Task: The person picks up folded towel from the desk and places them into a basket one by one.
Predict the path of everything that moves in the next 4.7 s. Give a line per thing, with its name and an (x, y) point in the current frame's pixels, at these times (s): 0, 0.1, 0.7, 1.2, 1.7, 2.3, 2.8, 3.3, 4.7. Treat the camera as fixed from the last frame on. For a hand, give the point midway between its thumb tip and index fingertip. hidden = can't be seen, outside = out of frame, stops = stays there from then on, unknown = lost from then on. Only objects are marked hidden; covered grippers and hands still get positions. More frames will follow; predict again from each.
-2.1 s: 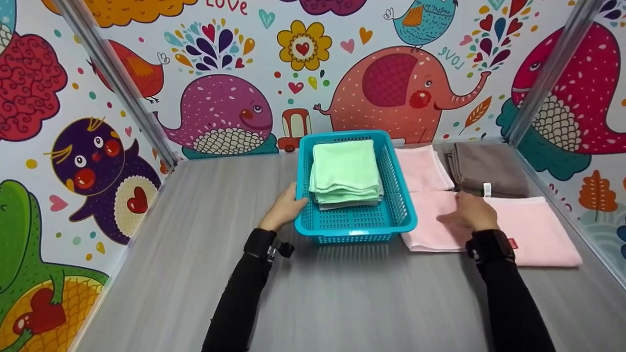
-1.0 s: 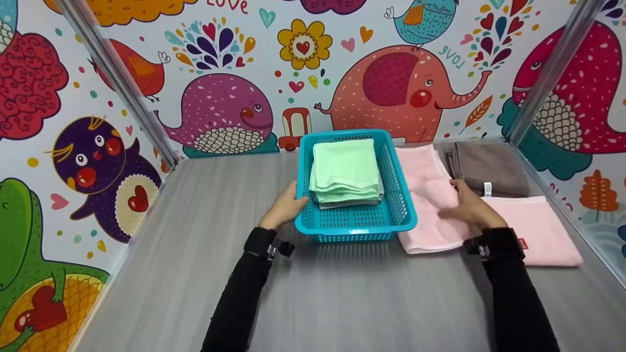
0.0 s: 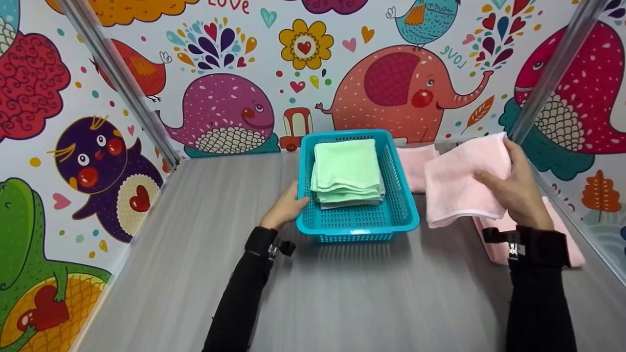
folded pink towel: (467, 180) (465, 175) (374, 185) (357, 186) (356, 170) (346, 159) (345, 163) stops
left hand: (307, 193) (306, 192) (339, 177) (339, 183) (339, 172) (329, 161) (328, 169) (327, 176) (328, 175)
right hand: (488, 157) (486, 151) (398, 157) (385, 167) (385, 155) (366, 149) (363, 165) (360, 170) (360, 170)

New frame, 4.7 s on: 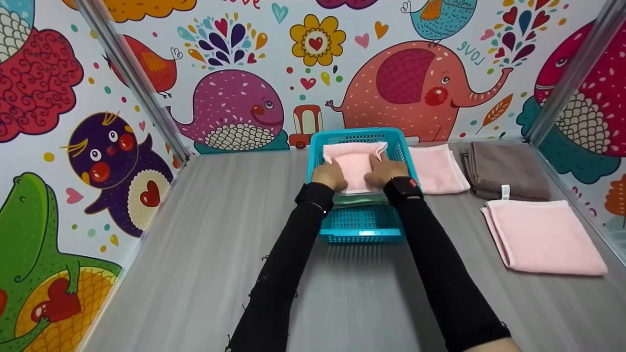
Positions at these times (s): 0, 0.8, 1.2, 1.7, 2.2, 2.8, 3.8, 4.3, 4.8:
folded pink towel: (438, 169) (438, 169) (438, 169) (438, 169) (438, 169) (438, 169) (441, 178) (445, 198) (446, 225)
left hand: (337, 174) (337, 172) (339, 168) (316, 177) (316, 182) stops
right hand: (371, 169) (370, 169) (371, 168) (371, 169) (373, 154) (423, 144) (415, 189) (422, 207) (425, 235)

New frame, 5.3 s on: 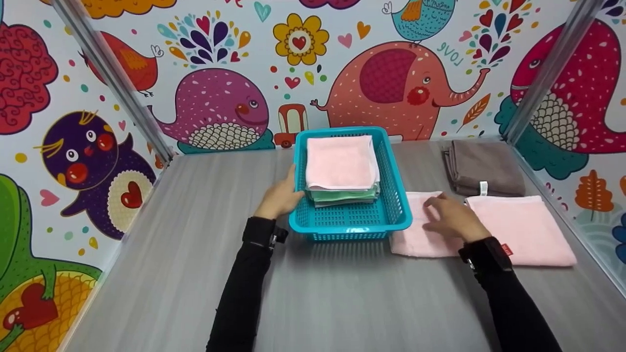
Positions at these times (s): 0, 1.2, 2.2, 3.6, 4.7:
folded pink towel: (427, 224) (426, 225) (425, 222) (368, 181) (345, 204)
left hand: (298, 180) (297, 180) (298, 180) (329, 159) (329, 213)
right hand: (423, 222) (435, 219) (430, 210) (393, 165) (364, 219)

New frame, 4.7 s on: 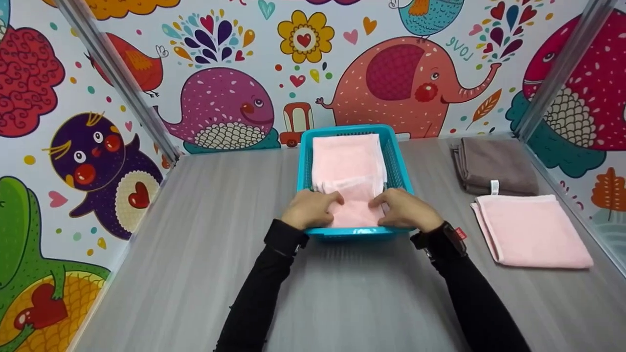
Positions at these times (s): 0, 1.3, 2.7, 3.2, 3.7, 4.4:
folded pink towel with white tag: (532, 231) (532, 231) (532, 231) (532, 231) (497, 227) (454, 221)
left hand: (335, 213) (330, 221) (319, 187) (306, 177) stops
right hand: (372, 219) (369, 218) (382, 197) unknown

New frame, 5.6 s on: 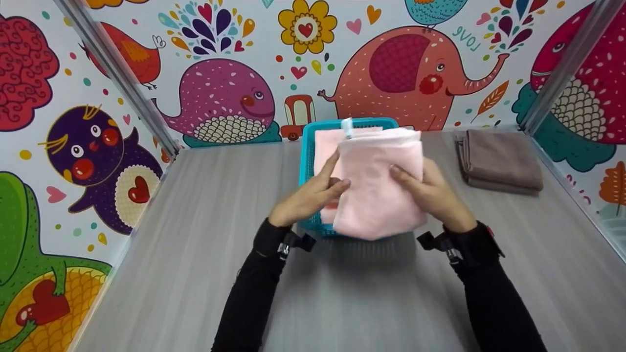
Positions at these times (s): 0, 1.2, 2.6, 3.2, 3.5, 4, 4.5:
folded pink towel with white tag: (379, 183) (359, 197) stops
left hand: (344, 166) (343, 211) (339, 210) (338, 200) (324, 187) (314, 176) (314, 182)
right hand: (391, 168) (371, 205) (372, 199) (387, 188) (428, 167) (503, 179) (498, 190)

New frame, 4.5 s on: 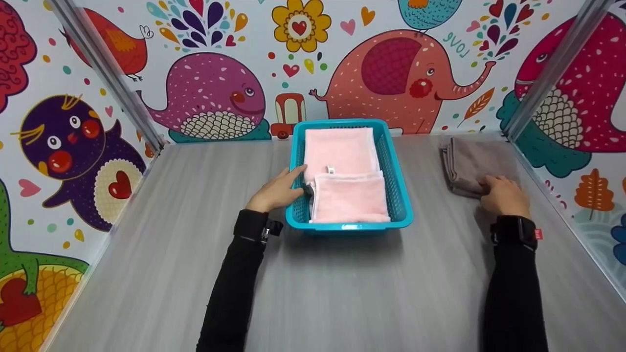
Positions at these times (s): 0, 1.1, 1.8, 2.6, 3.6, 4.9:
folded gray-brown towel: (481, 167) (438, 177) (434, 181) (431, 184) (422, 143) (352, 187)
left hand: (304, 182) (304, 180) (304, 180) (304, 180) (314, 160) (336, 180)
right hand: (483, 193) (436, 200) unknown

